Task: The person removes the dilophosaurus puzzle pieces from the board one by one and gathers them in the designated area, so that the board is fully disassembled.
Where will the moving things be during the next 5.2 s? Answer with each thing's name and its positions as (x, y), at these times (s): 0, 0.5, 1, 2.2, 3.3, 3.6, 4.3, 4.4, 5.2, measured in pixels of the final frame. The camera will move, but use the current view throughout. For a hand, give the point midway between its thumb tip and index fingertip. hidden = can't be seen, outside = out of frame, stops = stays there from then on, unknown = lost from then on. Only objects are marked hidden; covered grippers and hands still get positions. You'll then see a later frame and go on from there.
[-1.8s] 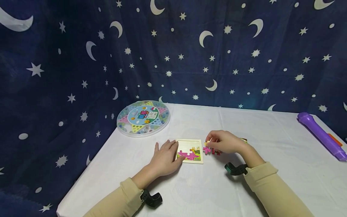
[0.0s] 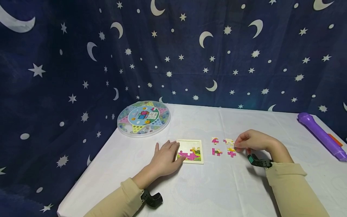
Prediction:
yellow and green puzzle piece: (196, 151) (196, 151) (196, 151) (197, 151) (197, 151) (197, 150) (197, 148) (199, 146) (235, 150)
right hand: (238, 149) (229, 140) (209, 140) (196, 154) (197, 154) (198, 155) (200, 151) (201, 149) (240, 151)

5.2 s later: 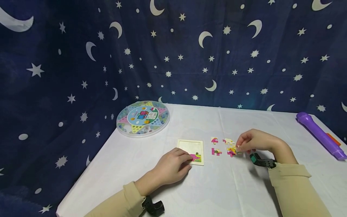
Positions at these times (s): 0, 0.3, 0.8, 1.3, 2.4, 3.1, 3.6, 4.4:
yellow and green puzzle piece: (235, 150) (244, 152) (248, 153) (248, 154) hidden (248, 154) stops
left hand: (193, 164) (193, 164) (193, 165) (192, 161) (183, 157) stops
right hand: (239, 151) (249, 152) (251, 152) (252, 153) (209, 145) (190, 154) (187, 158) (188, 158)

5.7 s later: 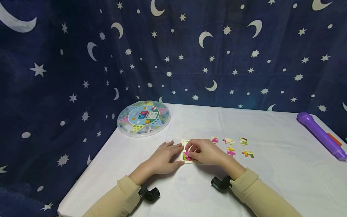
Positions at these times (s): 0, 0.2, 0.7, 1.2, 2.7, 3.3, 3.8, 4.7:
pink and green corner puzzle piece: (187, 156) (188, 155) (206, 156) (217, 161) stops
right hand: (189, 154) (191, 152) (209, 153) (218, 158) (196, 153) (192, 157) stops

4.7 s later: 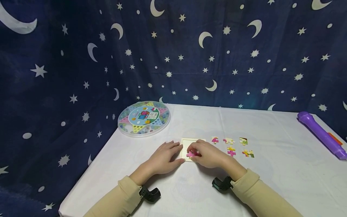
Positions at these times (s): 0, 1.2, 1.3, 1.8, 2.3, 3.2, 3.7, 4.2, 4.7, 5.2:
mostly pink puzzle piece: (192, 155) (207, 155) (213, 154) (227, 157) (232, 163) (234, 166) hidden hidden hidden hidden
right hand: (191, 157) (210, 155) (215, 155) (231, 156) (234, 162) (226, 157) (208, 157) (196, 156) (198, 159) (202, 159)

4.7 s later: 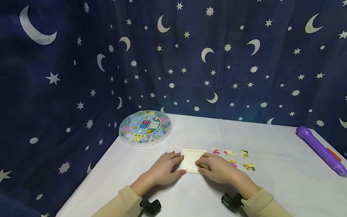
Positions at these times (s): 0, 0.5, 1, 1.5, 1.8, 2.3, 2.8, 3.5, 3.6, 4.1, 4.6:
green corner puzzle piece with pink: (202, 166) (203, 168) (202, 168) (203, 169) (203, 169) (204, 170) (204, 170) (203, 170) (204, 170) (222, 173) (252, 182)
right hand: (198, 169) (202, 169) (203, 171) (203, 172) (202, 172) (203, 174) (203, 173) (203, 171) (203, 171) (223, 173) (250, 179)

